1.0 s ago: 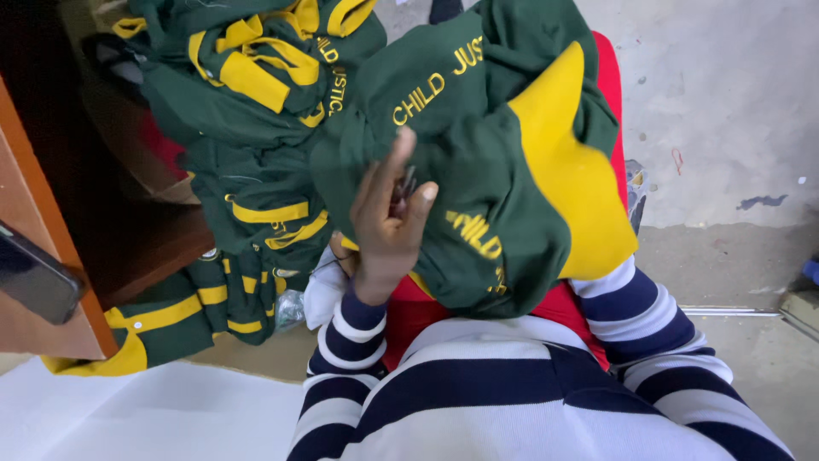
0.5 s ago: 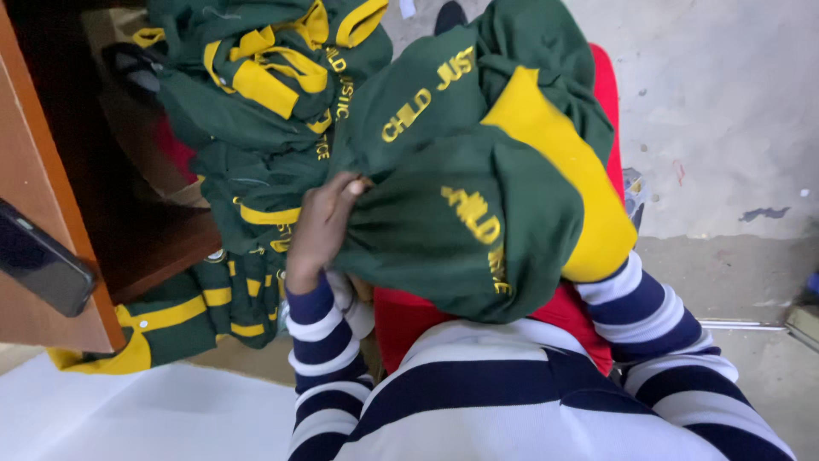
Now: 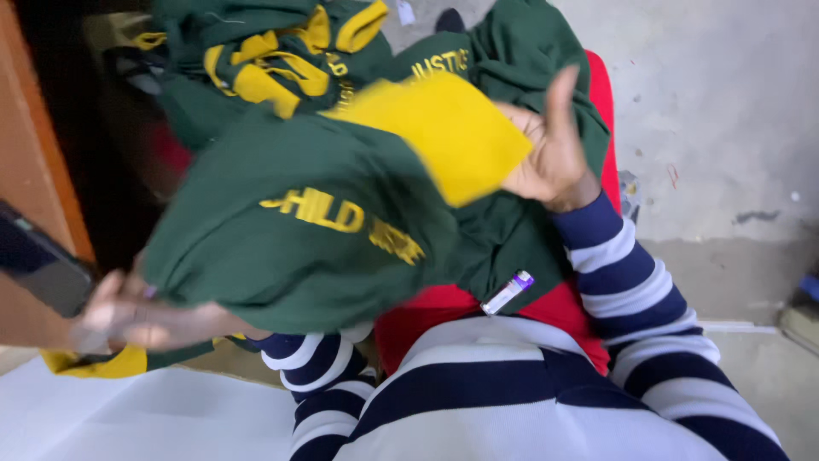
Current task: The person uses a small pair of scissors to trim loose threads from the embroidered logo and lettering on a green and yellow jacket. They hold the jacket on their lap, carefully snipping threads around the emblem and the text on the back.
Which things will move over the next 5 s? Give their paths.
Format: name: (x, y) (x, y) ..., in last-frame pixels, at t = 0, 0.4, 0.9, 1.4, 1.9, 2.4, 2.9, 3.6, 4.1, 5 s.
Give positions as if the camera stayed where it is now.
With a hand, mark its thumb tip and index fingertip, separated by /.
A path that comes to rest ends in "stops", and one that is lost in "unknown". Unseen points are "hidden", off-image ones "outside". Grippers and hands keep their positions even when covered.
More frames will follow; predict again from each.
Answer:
green polo shirt with yellow collar: (333, 205) (427, 153) (449, 178) (465, 195) (464, 217) (266, 254) (263, 220) (274, 225) stops
green polo shirt with yellow lettering: (525, 90) (525, 90) (525, 90) (525, 90) (525, 90) (525, 90) (525, 90) (525, 90) (481, 190) (491, 155)
small metal scissors: hidden hidden hidden hidden (436, 253) hidden hidden hidden (352, 180) (358, 145)
left hand: (103, 329)/(126, 285) (376, 236)/(381, 203) (463, 306)/(479, 317) (430, 267)/(449, 243) (433, 236)/(438, 197) (152, 318)/(143, 307) (281, 192)/(280, 181) (405, 133)/(361, 98) (374, 165)/(376, 170) (389, 125)/(393, 109)
right hand: (561, 94)/(451, 112) (647, 103)/(640, 80) (566, 171)/(553, 156) (495, 228)/(490, 225) (497, 279)/(480, 257) (462, 218)/(462, 172) (464, 201)/(477, 195) (498, 162)/(531, 101) (584, 307)/(612, 296) (584, 75)/(588, 68)

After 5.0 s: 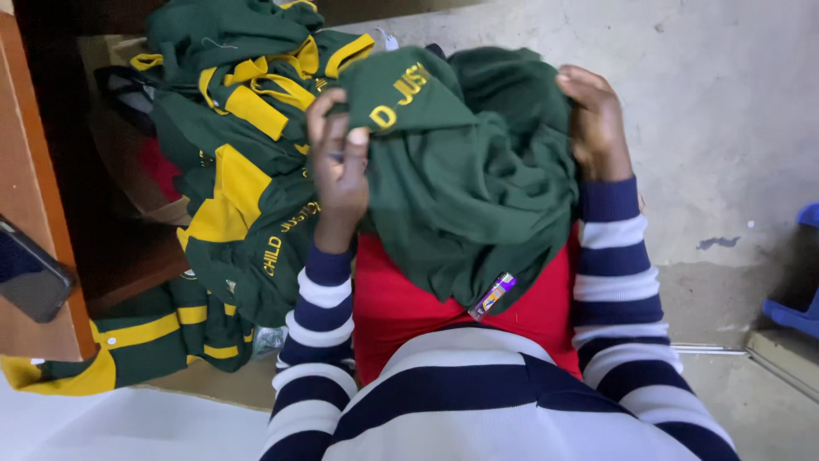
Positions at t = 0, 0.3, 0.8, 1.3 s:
green polo shirt with yellow lettering: (461, 166) (478, 159) (475, 142) (444, 137)
left hand: (365, 138)/(370, 124) (480, 196)/(464, 178) (463, 181)/(460, 165) (364, 144)/(348, 114)
right hand: (545, 96)/(548, 90) (591, 102)/(563, 100) (585, 158)/(557, 116) (509, 208)/(510, 209)

